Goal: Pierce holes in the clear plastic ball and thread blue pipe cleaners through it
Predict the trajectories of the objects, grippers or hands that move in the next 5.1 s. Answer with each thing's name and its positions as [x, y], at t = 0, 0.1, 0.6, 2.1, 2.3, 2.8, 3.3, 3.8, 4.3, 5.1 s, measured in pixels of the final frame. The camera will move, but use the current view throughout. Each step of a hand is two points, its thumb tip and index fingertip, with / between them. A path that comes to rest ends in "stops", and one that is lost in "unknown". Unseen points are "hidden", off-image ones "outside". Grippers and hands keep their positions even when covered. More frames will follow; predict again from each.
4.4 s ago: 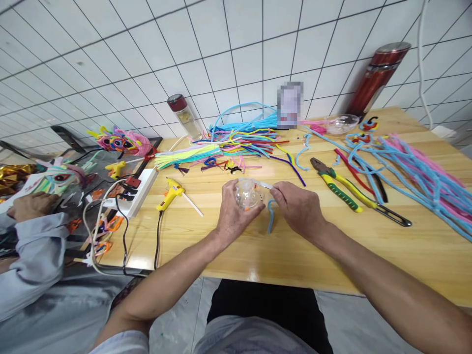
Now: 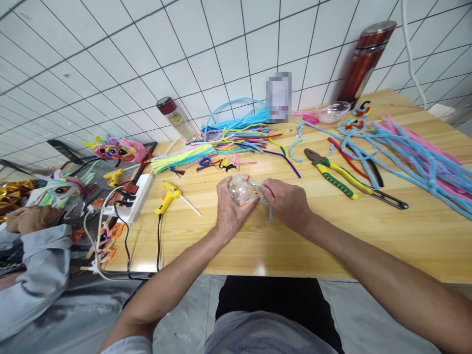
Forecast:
slim silver craft knife: [261, 186] [261, 186] [263, 189] [263, 188] [263, 187] [267, 181] [266, 189] [266, 190] [265, 188] [273, 177]
right hand: [262, 186]/[264, 192] [262, 186]/[264, 192] [264, 191]/[266, 196] [264, 189]/[266, 195] [263, 188]/[266, 193] [268, 180]/[269, 187] [267, 189]/[270, 196] [267, 191]/[270, 197] [265, 188]/[268, 194] [276, 178]/[276, 185]

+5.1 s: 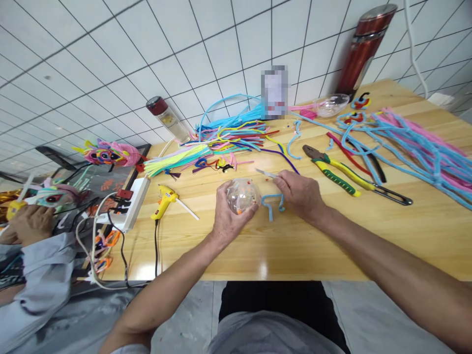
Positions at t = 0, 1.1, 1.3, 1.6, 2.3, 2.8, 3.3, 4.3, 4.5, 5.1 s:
slim silver craft knife: [272, 176] [265, 189] [269, 185] [268, 186] [264, 191] [278, 176] [266, 191] [278, 178] [268, 191] [272, 184]
right hand: [276, 178]/[276, 184] [265, 190]/[268, 195] [271, 184]/[273, 192] [270, 186]/[271, 193] [265, 192]/[269, 199] [276, 179]/[278, 187] [268, 192]/[272, 198] [275, 181]/[279, 188] [268, 191]/[272, 197] [273, 185]/[276, 191]

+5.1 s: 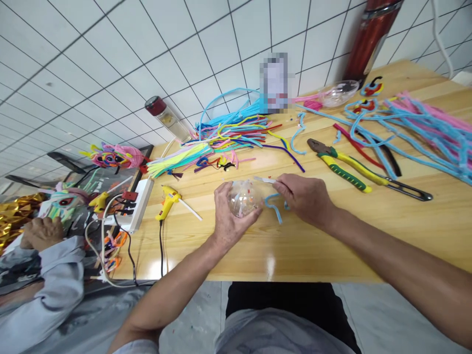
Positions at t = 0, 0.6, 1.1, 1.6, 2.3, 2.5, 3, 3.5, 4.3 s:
slim silver craft knife: [274, 182] [267, 195] [268, 195] [275, 187] [271, 188] [266, 197] [267, 193] [267, 194] [276, 182]
right hand: [275, 183]/[279, 189] [267, 197]/[272, 202] [268, 195]/[273, 201] [274, 187]/[278, 193] [272, 190]/[277, 195] [267, 196]/[273, 201] [270, 193]/[276, 198] [268, 196]/[274, 201] [274, 185]/[279, 191]

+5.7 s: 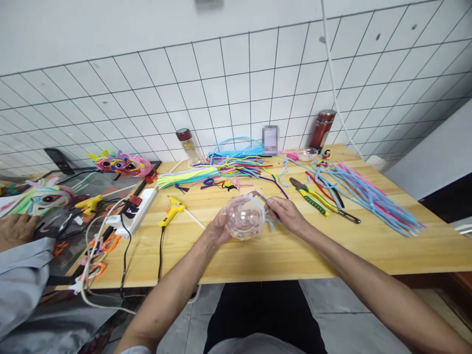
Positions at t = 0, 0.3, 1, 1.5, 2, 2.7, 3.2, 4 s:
clear plastic ball: [245, 217] [237, 216] [236, 204] [229, 219] [237, 211] [241, 204] [249, 207] [247, 209]
slim silver craft knife: [265, 201] [265, 201] [273, 204] [258, 233] [294, 219] [311, 160] [284, 185] [257, 201]
short bent blue pipe cleaner: [269, 222] [269, 222] [269, 222] [269, 222] [269, 222] [304, 158] hidden hidden
left hand: [227, 217]/[252, 197] [215, 211]/[246, 196] [246, 201]/[241, 191] [246, 224]/[249, 232] [237, 205]/[229, 197] [254, 213]/[235, 188] [260, 221]/[242, 195] [241, 203]/[241, 192]
right hand: [266, 200]/[266, 212] [267, 201]/[267, 214] [276, 205]/[273, 218] [264, 235]/[261, 247] [288, 224]/[287, 223] [301, 165]/[304, 167] [279, 189]/[278, 195] [256, 208]/[253, 201]

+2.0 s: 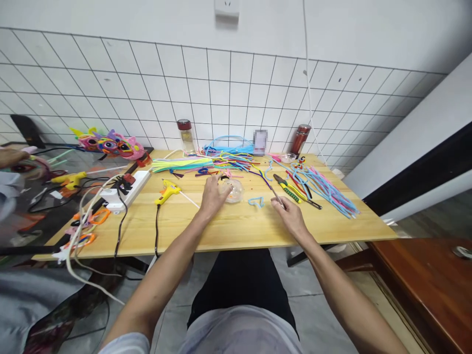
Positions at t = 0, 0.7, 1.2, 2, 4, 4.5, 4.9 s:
clear plastic ball: [232, 192] [235, 187] [241, 192] stops
slim silver craft knife: [277, 198] [291, 159] [271, 175] [248, 186] hidden hidden hidden
short bent blue pipe cleaner: [256, 201] [286, 156] hidden hidden hidden hidden hidden
left hand: [233, 186]/[226, 180] [245, 195]/[231, 173] [249, 203]/[235, 181] [236, 186]/[235, 178] [205, 186]/[206, 184] [242, 193]/[237, 174] [250, 200]/[242, 175]
right hand: [273, 200]/[271, 203] [284, 162]/[286, 164] [267, 177]/[265, 183] [248, 190]/[244, 188] unknown

